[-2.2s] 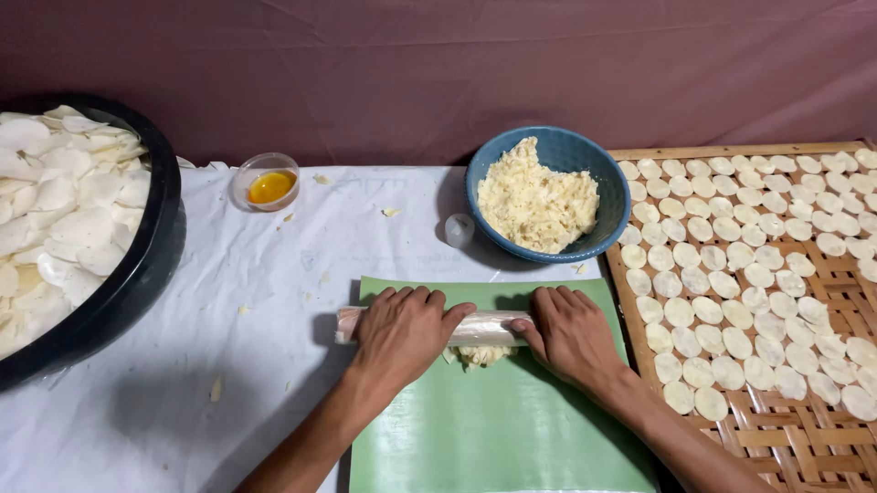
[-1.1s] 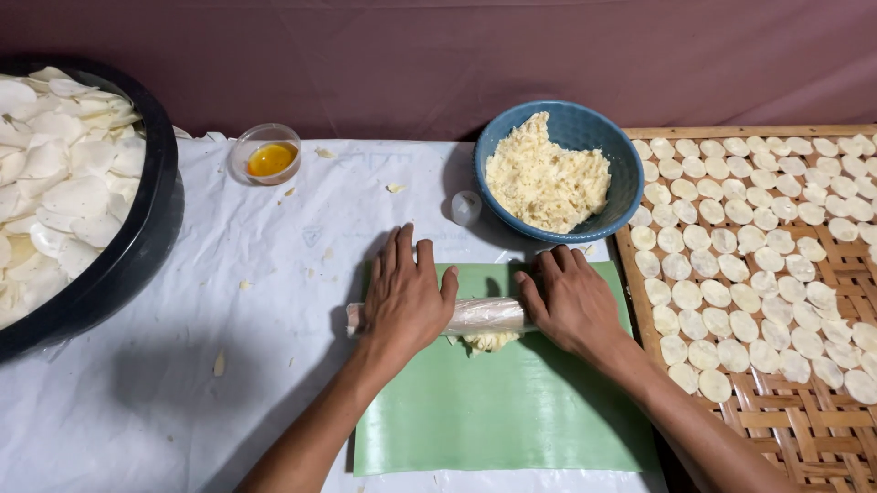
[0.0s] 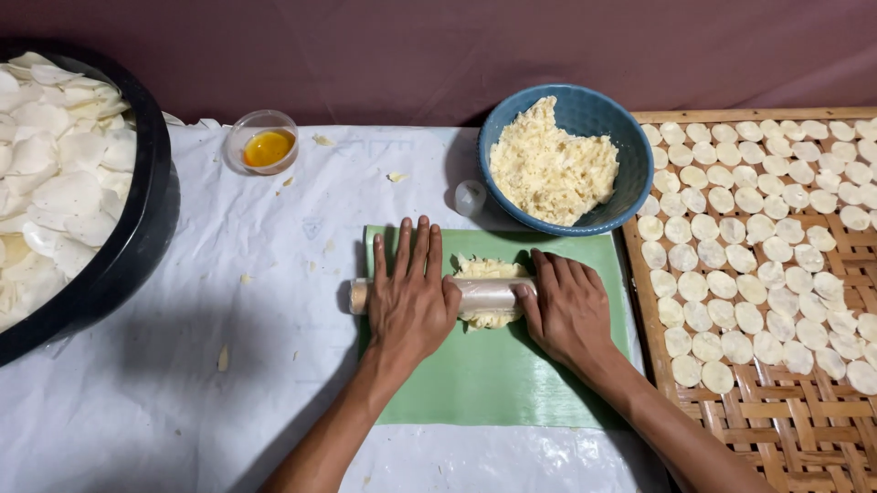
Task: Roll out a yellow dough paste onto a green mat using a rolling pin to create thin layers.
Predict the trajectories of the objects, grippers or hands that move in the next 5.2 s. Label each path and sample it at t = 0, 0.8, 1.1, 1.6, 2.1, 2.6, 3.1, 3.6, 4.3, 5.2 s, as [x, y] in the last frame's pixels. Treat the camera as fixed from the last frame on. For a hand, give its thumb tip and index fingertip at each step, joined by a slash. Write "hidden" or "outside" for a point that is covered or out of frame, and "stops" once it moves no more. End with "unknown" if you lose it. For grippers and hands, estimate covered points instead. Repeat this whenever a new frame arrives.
plastic-wrapped rolling pin: [474, 296] [476, 302] [476, 321] [475, 330] [472, 319] [477, 353] [477, 348] [479, 344] [480, 359] [478, 389]
left hand: [448, 281]/[437, 229] [447, 282]/[437, 218] [448, 317]/[436, 263] [454, 326]/[441, 280] [459, 263]/[422, 222] [457, 339]/[437, 286] [469, 332]/[440, 280] [463, 323]/[439, 277] [464, 350]/[443, 300] [468, 379]/[449, 323]
right hand: [519, 286]/[535, 254] [529, 275]/[547, 271] [522, 311]/[534, 263] [524, 332]/[538, 280] [533, 300]/[537, 256] [517, 342]/[530, 284] [516, 338]/[538, 274] [520, 329]/[538, 273] [529, 365]/[538, 307] [523, 385]/[544, 316]

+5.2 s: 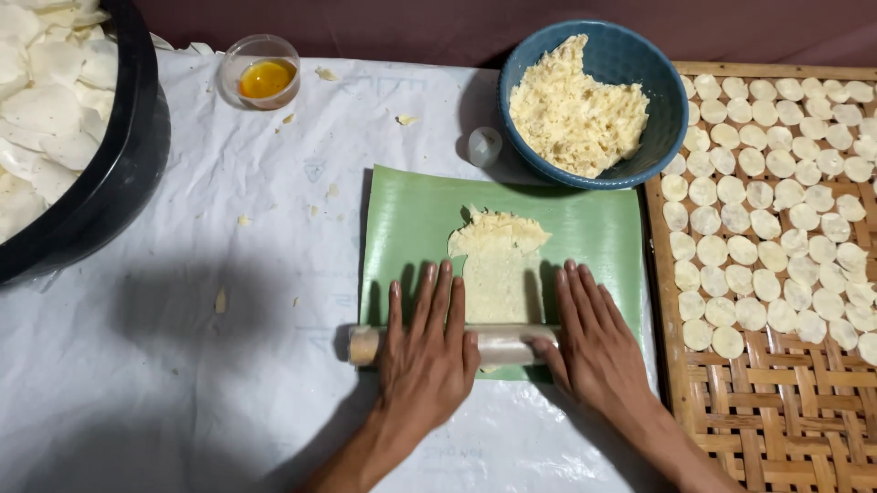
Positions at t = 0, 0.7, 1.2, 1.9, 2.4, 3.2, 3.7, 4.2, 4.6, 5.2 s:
plastic-wrapped rolling pin: [486, 344] [489, 344] [484, 313] [499, 315] [492, 276] [498, 309] [450, 252] [440, 228] [424, 228] [429, 250]
green mat: [503, 278] [503, 278] [503, 278] [503, 278] [503, 278] [503, 278] [497, 270] [458, 248] stops
flattened piece of yellow dough: [499, 285] [499, 285] [499, 285] [499, 285] [499, 285] [499, 285] [477, 281] [450, 253] [422, 241] [422, 241]
left hand: [477, 333]/[460, 275] [482, 345]/[467, 302] [485, 265]/[460, 225] [467, 321]/[455, 268] [472, 242]/[445, 187] [457, 330]/[455, 298] [384, 297]/[379, 261] [386, 262]/[382, 231] [377, 234]/[366, 222] [367, 261]/[350, 216]
right hand: [534, 342]/[560, 273] [541, 382]/[538, 313] [541, 336]/[544, 300] [537, 319]/[544, 261] [530, 255]/[532, 202] [634, 313]/[649, 294] [606, 297]/[588, 302] [478, 365]/[464, 424] [400, 174]/[417, 171] [408, 245]/[412, 189]

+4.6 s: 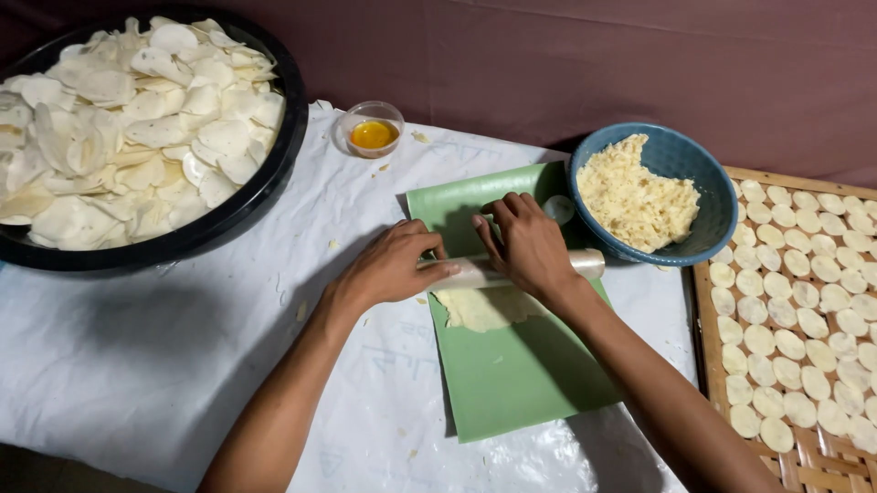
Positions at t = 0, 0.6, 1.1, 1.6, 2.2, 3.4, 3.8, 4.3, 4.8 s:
plastic-wrapped rolling pin: [489, 271] [493, 291] [492, 287] [496, 299] [501, 329] [520, 326] [529, 287] [533, 293] [534, 299]
flattened piece of yellow dough: [493, 299] [493, 299] [493, 299] [493, 299] [493, 299] [517, 281] [548, 283] stops
left hand: [447, 270]/[438, 259] [437, 291]/[428, 252] [437, 277]/[427, 236] [450, 254]/[429, 216] [462, 322]/[448, 276] [468, 349]/[466, 309] [486, 301]/[488, 272] [513, 258]/[495, 210] [510, 273]/[497, 227]
right hand: [479, 222]/[491, 223] [475, 283]/[484, 237] [477, 275]/[483, 228] [492, 291]/[488, 252] [503, 324]/[510, 267] [615, 374]/[623, 367] [600, 312]/[610, 315] [558, 280]/[564, 264] [549, 288]/[551, 245]

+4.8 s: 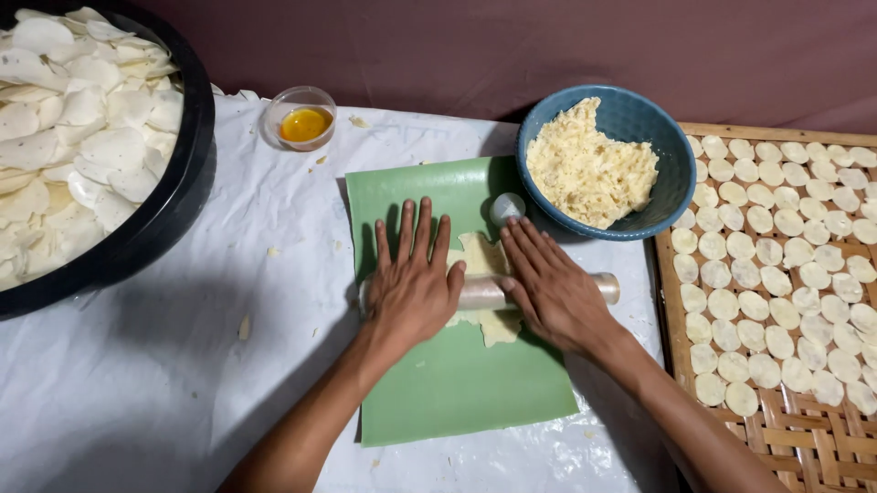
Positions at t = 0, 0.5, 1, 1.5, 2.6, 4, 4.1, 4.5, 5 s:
plastic-wrapped rolling pin: [489, 293] [492, 315] [490, 305] [498, 344] [500, 327] [513, 398] [514, 405] [511, 333] [452, 251]
green mat: [456, 296] [456, 296] [456, 296] [456, 296] [456, 296] [456, 296] [456, 296] [456, 296] [467, 310]
flattened piece of yellow dough: [473, 294] [473, 294] [473, 294] [473, 294] [473, 294] [473, 294] [473, 294] [473, 294] [465, 317]
left hand: [461, 268]/[445, 220] [466, 315]/[445, 267] [463, 252]/[429, 201] [471, 331]/[454, 274] [473, 293]/[450, 243] [485, 421]/[456, 363] [490, 442]/[462, 378] [434, 377]/[428, 321] [382, 297]/[376, 258]
right hand: [503, 281]/[503, 234] [508, 333]/[501, 280] [499, 258]/[493, 216] [511, 343]/[516, 281] [523, 302]/[532, 247] [535, 421]/[539, 354] [544, 436]/[541, 367] [596, 410]/[609, 401] [620, 338]/[615, 330]

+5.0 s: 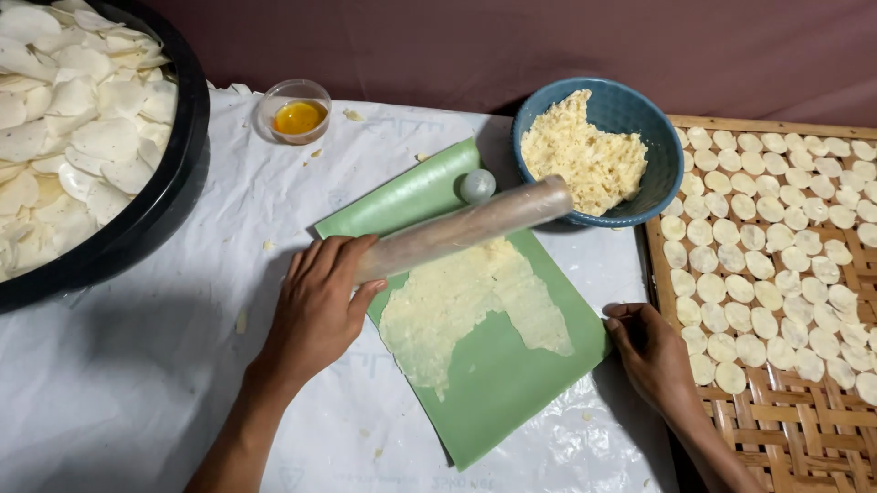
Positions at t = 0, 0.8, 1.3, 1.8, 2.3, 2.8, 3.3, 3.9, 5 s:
plastic-wrapped rolling pin: [449, 236] [485, 256] [492, 265] [500, 324] [457, 323] [390, 283] [397, 278] [416, 262] [480, 261]
left hand: [380, 282]/[374, 243] [442, 269]/[443, 243] [465, 212]/[434, 171] [483, 340]/[457, 279] [411, 365]/[403, 319] [346, 358]/[332, 326] [361, 347]/[346, 319] [377, 328]/[359, 301] [455, 280]/[434, 251]
right hand: [613, 321]/[608, 314] [520, 247]/[523, 245] [503, 252]/[503, 204] [530, 377]/[521, 318] [612, 262]/[599, 251] [492, 230]/[498, 238] [495, 272]/[492, 260] [494, 268]/[499, 264] [489, 235]/[499, 230]

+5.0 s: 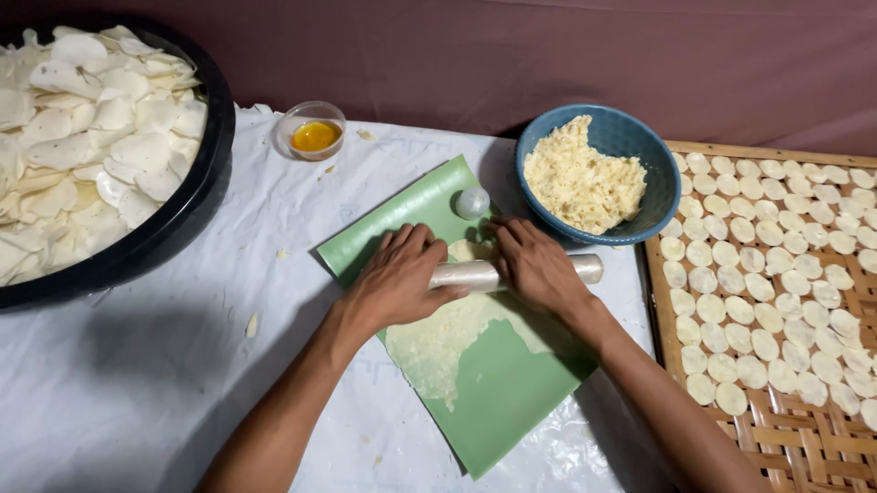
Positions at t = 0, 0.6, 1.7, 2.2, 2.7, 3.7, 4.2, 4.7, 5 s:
plastic-wrapped rolling pin: [484, 275] [483, 299] [471, 321] [434, 288] [448, 303] [486, 337] [488, 316] [490, 294] [486, 300]
green mat: [466, 308] [466, 308] [462, 304] [453, 352] stops
flattened piece of yellow dough: [462, 311] [462, 311] [469, 291] [468, 343] stops
small translucent plastic cup cutter: [473, 203] [473, 203] [473, 203] [473, 203] [598, 263] stops
left hand: [459, 293]/[439, 265] [458, 295]/[449, 245] [434, 348]/[423, 303] [381, 334]/[373, 292] [395, 344]/[388, 301] [475, 342]/[450, 287] [472, 291]/[456, 238] [483, 258]/[461, 206] [480, 275]/[459, 217]
right hand: [493, 251]/[503, 246] [500, 309]/[504, 258] [599, 333]/[595, 333] [545, 327]/[569, 282] [586, 289]/[614, 254] [520, 345]/[535, 294] [523, 305]/[533, 256] [510, 277]/[515, 234] [517, 277]/[514, 239]

